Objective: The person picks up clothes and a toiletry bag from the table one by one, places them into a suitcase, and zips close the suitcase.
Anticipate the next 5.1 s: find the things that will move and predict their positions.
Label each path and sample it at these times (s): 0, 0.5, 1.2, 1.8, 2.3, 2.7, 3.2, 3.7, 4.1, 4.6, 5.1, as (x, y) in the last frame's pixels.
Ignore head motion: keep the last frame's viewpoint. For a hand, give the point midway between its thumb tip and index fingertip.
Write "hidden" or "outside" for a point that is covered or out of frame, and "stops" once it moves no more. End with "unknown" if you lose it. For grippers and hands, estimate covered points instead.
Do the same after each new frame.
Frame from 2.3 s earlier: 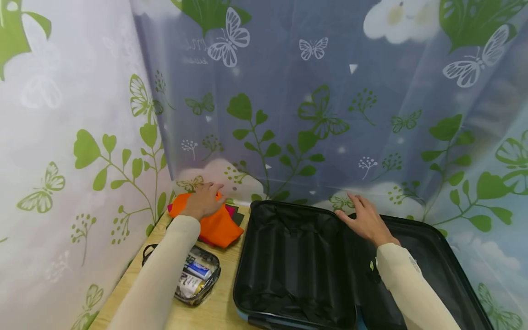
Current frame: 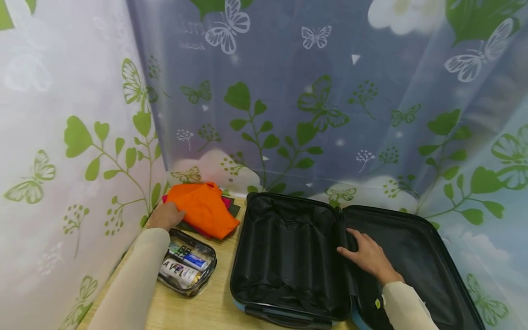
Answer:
orange garment: (203, 209) (203, 209) (203, 209) (203, 206) (203, 206) (206, 206) (204, 200) (203, 194) (216, 190) (239, 191) (267, 206)
left hand: (184, 213) (186, 215) (192, 217) (194, 206) (193, 201) (195, 198) (196, 186) (198, 177) (213, 171) (234, 170) (262, 184)

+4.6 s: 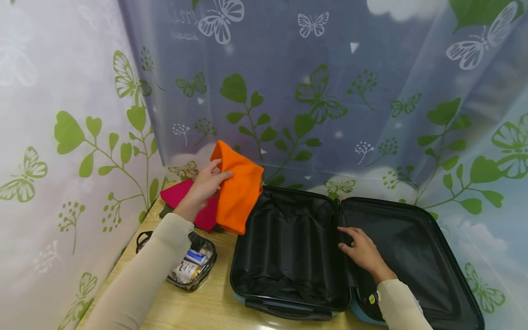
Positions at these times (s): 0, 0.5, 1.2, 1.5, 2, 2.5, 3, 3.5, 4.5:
orange garment: (237, 186) (264, 201) (287, 226) (292, 232) (299, 239) (288, 243) (269, 245) stops
left hand: (231, 164) (260, 178) (284, 200) (290, 206) (297, 213) (283, 217) (264, 219) (260, 216) (242, 209)

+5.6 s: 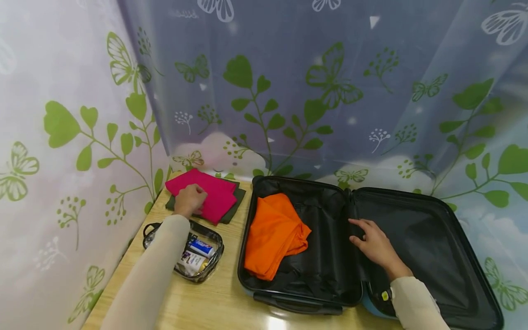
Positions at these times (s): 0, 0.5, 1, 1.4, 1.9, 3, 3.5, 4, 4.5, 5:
folded pink garment: (205, 193) (205, 193) (205, 193) (205, 193) (204, 193) (207, 189) (209, 182) (216, 179) (225, 176) (242, 175)
left hand: (208, 192) (199, 193) (192, 200) (193, 203) (197, 201) (197, 185) (201, 174) (204, 170) (214, 167) (229, 166)

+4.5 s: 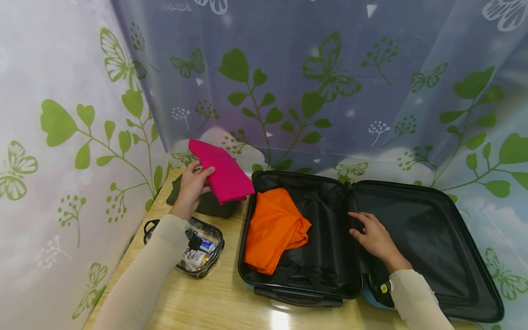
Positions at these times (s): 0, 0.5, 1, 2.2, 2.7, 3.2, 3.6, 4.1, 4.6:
folded pink garment: (224, 172) (240, 171) (257, 181) (287, 211) (288, 222) (279, 228) (274, 232) stops
left hand: (212, 163) (227, 162) (245, 170) (278, 196) (280, 205) (274, 210) (259, 199) (250, 199) (233, 195)

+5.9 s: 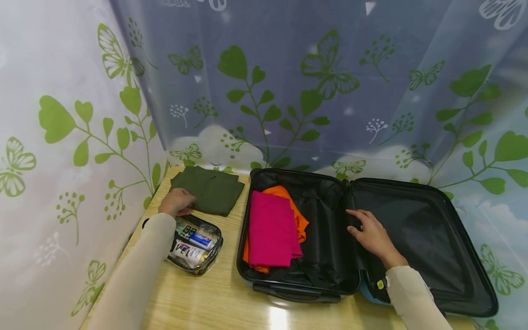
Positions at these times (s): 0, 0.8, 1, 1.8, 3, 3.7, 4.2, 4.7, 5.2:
folded dark green garment: (207, 190) (206, 187) (206, 185) (208, 183) (206, 184) (210, 181) (217, 176) (227, 170) (233, 166)
left hand: (197, 198) (195, 188) (193, 187) (200, 182) (193, 174) (202, 166) (208, 160) (218, 155) (226, 151)

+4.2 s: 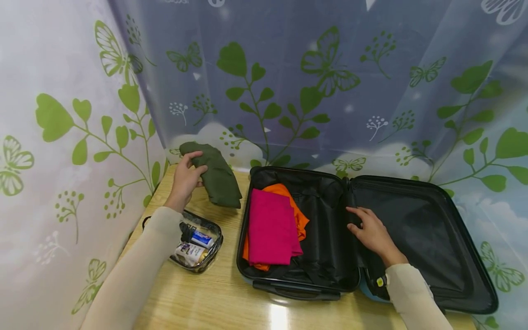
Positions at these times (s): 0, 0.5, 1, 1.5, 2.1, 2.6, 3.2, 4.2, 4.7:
folded dark green garment: (216, 174) (226, 168) (232, 165) (242, 165) (264, 181) (280, 193) (292, 207) (280, 221) (274, 224)
left hand: (208, 158) (217, 153) (225, 149) (234, 150) (258, 162) (275, 174) (289, 187) (277, 197) (260, 197)

